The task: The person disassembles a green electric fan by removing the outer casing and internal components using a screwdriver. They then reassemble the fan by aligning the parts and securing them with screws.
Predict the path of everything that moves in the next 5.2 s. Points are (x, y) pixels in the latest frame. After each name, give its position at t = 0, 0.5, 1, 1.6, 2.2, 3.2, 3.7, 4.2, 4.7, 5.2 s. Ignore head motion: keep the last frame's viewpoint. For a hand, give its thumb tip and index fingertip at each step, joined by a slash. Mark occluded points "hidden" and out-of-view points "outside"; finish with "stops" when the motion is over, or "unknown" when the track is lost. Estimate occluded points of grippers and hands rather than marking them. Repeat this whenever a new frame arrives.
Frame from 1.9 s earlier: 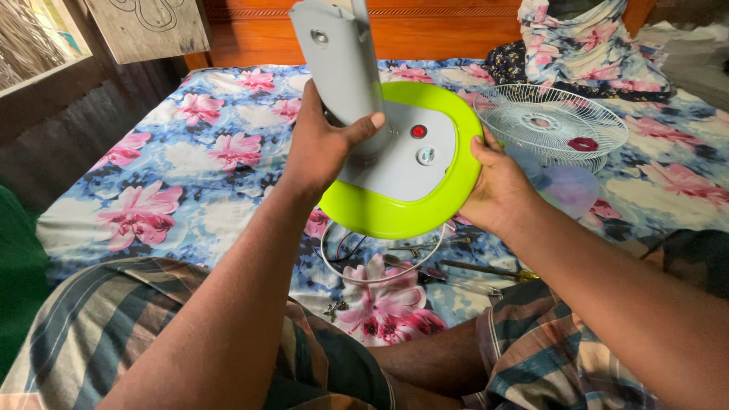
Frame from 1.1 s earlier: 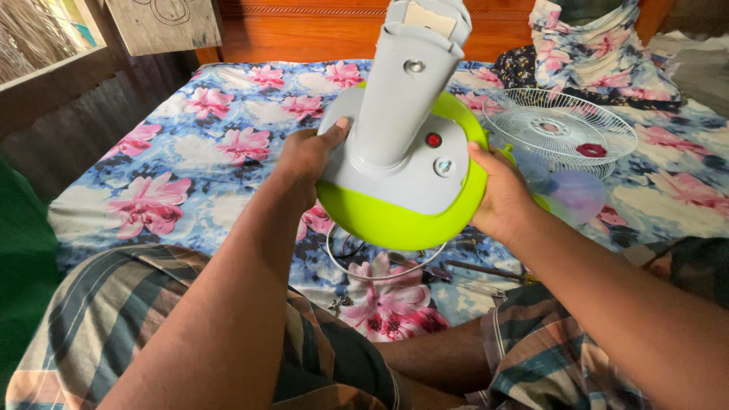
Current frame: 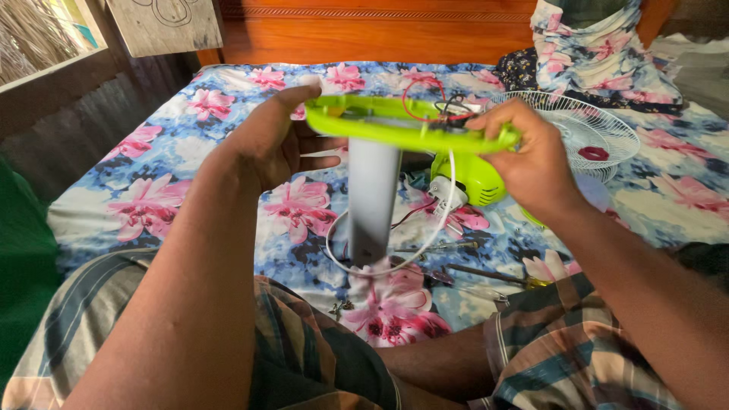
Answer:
green fan base with grey column: (404, 128) (391, 136) (410, 151) (398, 174) (296, 112) (325, 174) (334, 177) (367, 172) (400, 162) (404, 163)
left hand: (308, 96)/(324, 95) (317, 124)/(329, 108) (330, 137)/(341, 118) (355, 129)/(357, 128) (256, 86)/(241, 80) (299, 148)/(285, 145) (309, 151)/(293, 147) (346, 151)/(333, 139) (387, 163)/(378, 146) (390, 165)/(379, 149)
right hand: (484, 151)/(489, 136) (504, 132)/(503, 119) (479, 142)/(464, 130) (464, 153)/(453, 147) (483, 156)/(477, 147) (396, 261)/(396, 256) (343, 308)/(343, 300) (376, 190)/(374, 191) (403, 157)/(399, 161) (401, 155)/(397, 160)

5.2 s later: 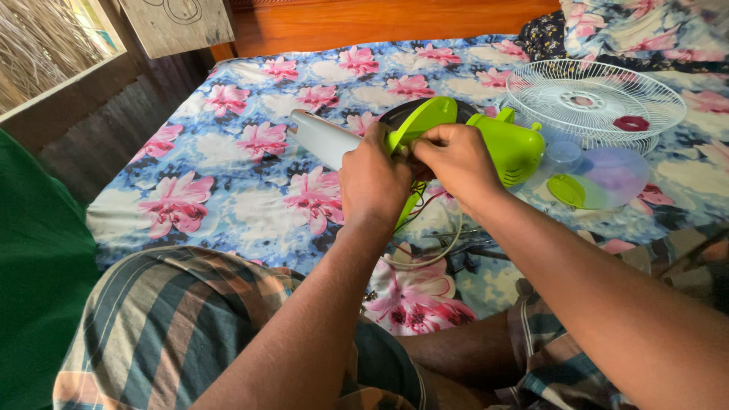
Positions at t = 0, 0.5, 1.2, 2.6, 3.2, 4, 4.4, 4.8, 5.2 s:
green fan base with grey column: (415, 151) (411, 150) (413, 152) (347, 174) (361, 169) stops
slim silver screwdriver: (458, 232) (458, 232) (458, 232) (475, 234) (410, 133) (402, 152) (403, 150) (402, 154) (397, 161)
left hand: (400, 154)/(388, 138) (401, 150)/(386, 137) (401, 152)/(386, 139) (330, 147)/(307, 144) (344, 142)/(324, 139) stops
right hand: (412, 143)/(408, 148) (414, 138)/(405, 154) (419, 136)/(408, 153) (491, 240)/(490, 229) (441, 140)/(436, 136) (417, 165)/(414, 142) (417, 164)/(414, 143) (415, 166)/(412, 146) (414, 153)/(417, 170)

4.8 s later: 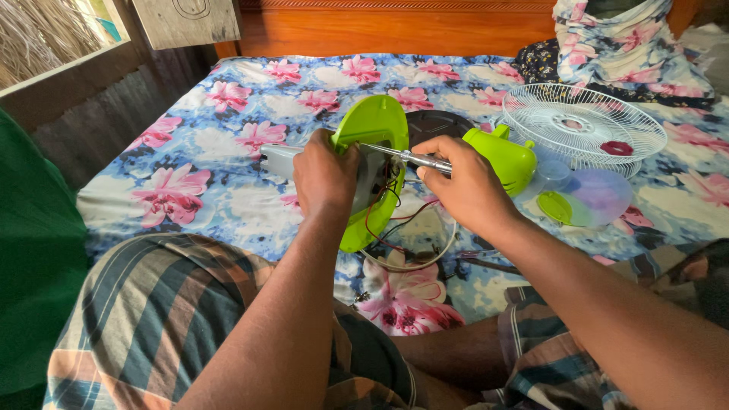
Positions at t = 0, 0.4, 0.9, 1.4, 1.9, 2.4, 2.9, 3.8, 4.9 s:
green fan base with grey column: (370, 171) (371, 171) (377, 171) (382, 172) (388, 173) (384, 177) (366, 182) (387, 188) (386, 195)
slim silver screwdriver: (415, 157) (408, 164) (418, 163) (422, 160) (427, 171) (423, 203) (364, 280) (455, 165) (448, 169)
left hand: (354, 146)/(335, 143) (357, 148)/(339, 140) (365, 149)/(346, 138) (370, 150)/(351, 137) (376, 150)/(359, 135) (377, 152)/(359, 138) (380, 119)/(352, 154) (401, 140)/(398, 160) (421, 151)/(411, 159)
right hand: (421, 171)/(419, 152) (420, 159)/(421, 176) (425, 171)/(432, 175) (436, 169)/(439, 168) (430, 167)/(420, 186) (420, 211)/(421, 221) (375, 302)/(375, 293) (427, 170)/(429, 162) (425, 169)/(427, 166)

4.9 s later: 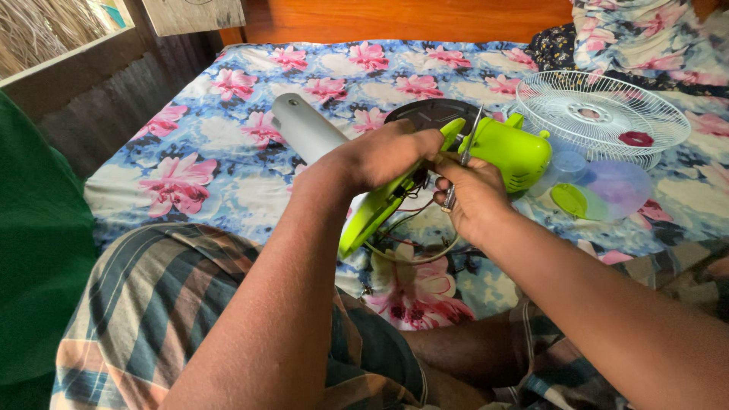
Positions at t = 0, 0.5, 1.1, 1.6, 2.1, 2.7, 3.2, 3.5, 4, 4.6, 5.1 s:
green fan base with grey column: (396, 186) (388, 185) (352, 173) (352, 174) (353, 176) (360, 177) (359, 178) (362, 178) (360, 171) (358, 164) (357, 164)
slim silver screwdriver: (462, 159) (453, 159) (426, 155) (417, 157) (412, 155) (424, 161) (421, 160) (419, 164) (384, 253) (400, 272) (404, 256)
left hand: (435, 140)/(423, 148) (405, 147)/(396, 151) (351, 129)/(354, 141) (351, 131)/(352, 140) (354, 137)/(354, 145) (362, 139)/(363, 147) (360, 141)/(361, 149) (363, 143)/(362, 150) (350, 102)/(345, 126) (331, 132)/(332, 105) (331, 130)/(319, 124)
right hand: (438, 159)/(440, 156) (425, 159)/(423, 157) (423, 171)/(421, 146) (418, 172)/(408, 152) (418, 157)/(423, 164) (433, 159)/(437, 179) (434, 157)/(424, 178) (423, 175)/(424, 192) (388, 281)/(389, 273) (427, 273)/(413, 270) (429, 256)/(412, 252)

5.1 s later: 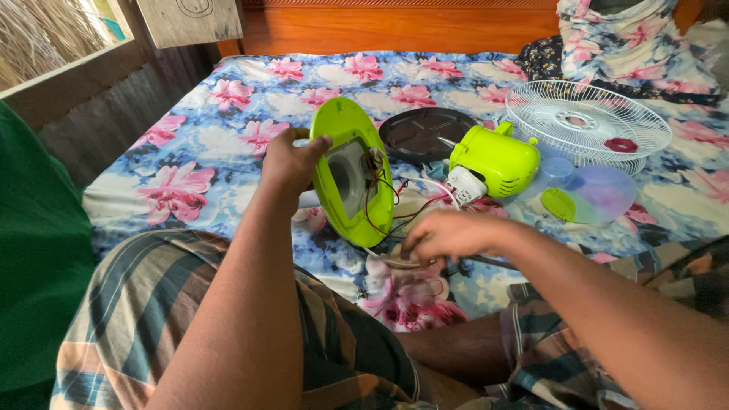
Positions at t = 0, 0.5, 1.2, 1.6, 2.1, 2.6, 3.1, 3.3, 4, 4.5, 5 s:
green fan base with grey column: (352, 172) (360, 163) (361, 160) (359, 162) (355, 175) (377, 176) stops
slim silver screwdriver: (399, 261) (397, 199) (419, 231) (399, 239) (406, 143) (382, 128) (386, 134) (387, 140) (410, 168) (399, 161) (402, 156)
left hand: (326, 140)/(314, 134) (326, 148)/(333, 142) (342, 157)/(323, 155) (337, 166)/(320, 148) (321, 156)/(311, 145) (348, 152)/(342, 140) (354, 152)/(347, 141) stops
right hand: (422, 260)/(407, 257) (399, 202)/(394, 206) (419, 250)/(413, 243) (406, 265)/(409, 254) (389, 150)/(387, 155) (358, 141)/(360, 145) (362, 142)/(365, 147) (364, 143)/(370, 148) (407, 155)/(395, 156) (410, 173)/(402, 159) (415, 167)/(409, 150)

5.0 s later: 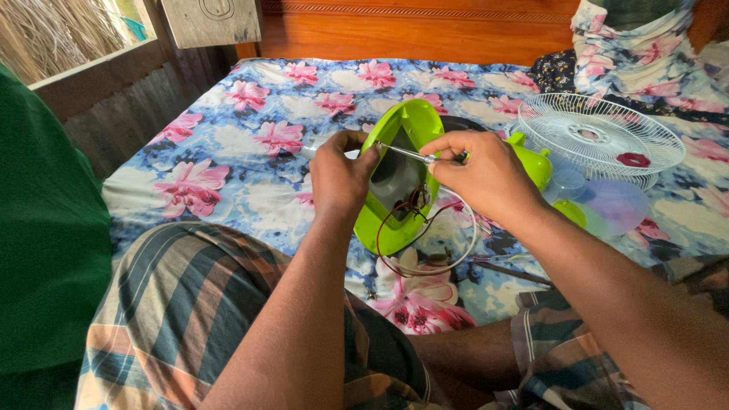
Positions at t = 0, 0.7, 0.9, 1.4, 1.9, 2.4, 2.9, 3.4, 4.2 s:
slim silver screwdriver: (424, 158) (422, 153) (422, 153) (426, 153) (430, 156) (433, 158) (435, 149) (430, 149) (433, 157)
left hand: (376, 147)/(366, 142) (375, 145)/(365, 141) (375, 146)/(365, 140) (379, 145)/(368, 140) (384, 148)/(373, 142) (384, 149)/(375, 144) (387, 148)/(376, 140) (385, 145)/(374, 139) (391, 150)/(377, 142)
right hand: (436, 170)/(430, 153) (428, 164)/(430, 151) (426, 165)/(426, 149) (437, 157)/(440, 159) (437, 170)/(451, 152) (455, 155)/(459, 174) (441, 158)/(452, 156) (444, 148)/(458, 165) (443, 174)/(453, 165)

